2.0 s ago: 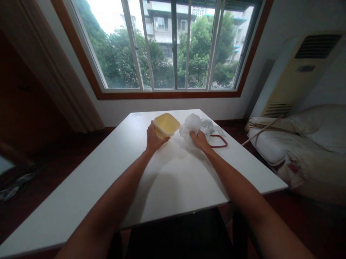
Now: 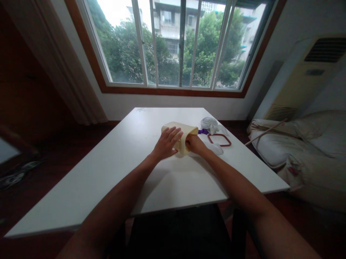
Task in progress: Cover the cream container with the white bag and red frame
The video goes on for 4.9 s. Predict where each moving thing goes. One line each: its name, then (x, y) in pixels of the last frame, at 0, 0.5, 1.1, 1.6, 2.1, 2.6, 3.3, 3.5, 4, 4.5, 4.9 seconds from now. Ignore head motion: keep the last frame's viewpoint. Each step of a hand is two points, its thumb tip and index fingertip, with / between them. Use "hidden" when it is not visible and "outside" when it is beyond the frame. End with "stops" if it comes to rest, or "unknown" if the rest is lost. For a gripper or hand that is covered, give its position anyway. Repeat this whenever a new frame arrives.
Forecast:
white plastic bag: (212, 147) (184, 138) (184, 129) (190, 139) (187, 144) (186, 143) (192, 142) (186, 136) (180, 132) stops
cream plastic container: (181, 137) (173, 132) (164, 126) (173, 130) (174, 133) (174, 134) (182, 140) (182, 137) (181, 143) (180, 140) (180, 140)
left hand: (179, 148)/(183, 133) (174, 142)/(169, 124) (170, 138)/(153, 120) (177, 142)/(168, 123) (179, 144)/(173, 125) (180, 145)/(177, 127) (184, 151)/(182, 131) (184, 149)/(171, 126) (176, 147)/(164, 122) (160, 142)/(164, 145) (159, 149)/(166, 152)
right hand: (186, 142)/(182, 143) (193, 134)/(186, 130) (194, 130)/(194, 133) (195, 129)/(185, 126) (192, 136)/(186, 135) (185, 137)/(186, 121) (188, 135)/(188, 123) (197, 130)/(194, 121) (197, 130)/(195, 121) (192, 139)/(195, 121) (189, 144)/(189, 128)

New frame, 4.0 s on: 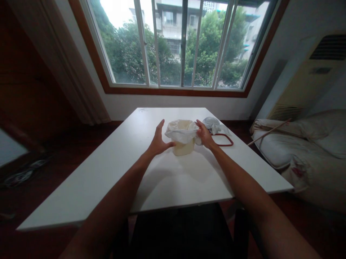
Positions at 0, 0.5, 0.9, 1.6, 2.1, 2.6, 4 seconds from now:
white plastic bag: (182, 132) (182, 133) (182, 134) (182, 135) (185, 135) (183, 137) (195, 143)
cream plastic container: (183, 142) (182, 139) (182, 139) (182, 139) (182, 139) (181, 138) (190, 146)
left hand: (177, 146)/(166, 122) (162, 142)/(166, 144) (161, 149)/(168, 151) (179, 151)/(166, 129) (175, 144)/(160, 124) (179, 145)/(167, 127) (187, 156)/(186, 135)
right hand: (198, 130)/(196, 120) (193, 138)/(196, 121) (191, 143)/(190, 127) (195, 144)/(194, 139) (207, 123)/(198, 127) (206, 125)/(204, 122) (185, 150)/(177, 145)

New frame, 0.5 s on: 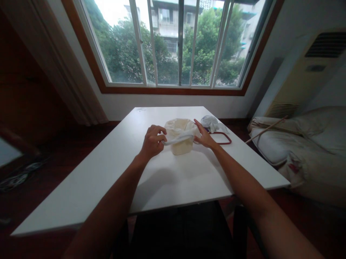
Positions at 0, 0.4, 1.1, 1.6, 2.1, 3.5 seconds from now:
white plastic bag: (181, 132) (181, 133) (181, 134) (184, 134) (182, 136) (194, 142)
cream plastic container: (181, 140) (181, 140) (181, 140) (181, 140) (180, 137) (189, 145)
left hand: (160, 141)/(165, 144) (159, 148)/(167, 151) (178, 150)/(164, 128) (174, 143)/(158, 124) (178, 144)/(165, 126) (186, 155)/(185, 134)
right hand: (192, 137)/(194, 120) (189, 142)/(189, 126) (194, 143)/(193, 138) (205, 121)/(197, 126) (204, 123)/(203, 121) (184, 149)/(176, 144)

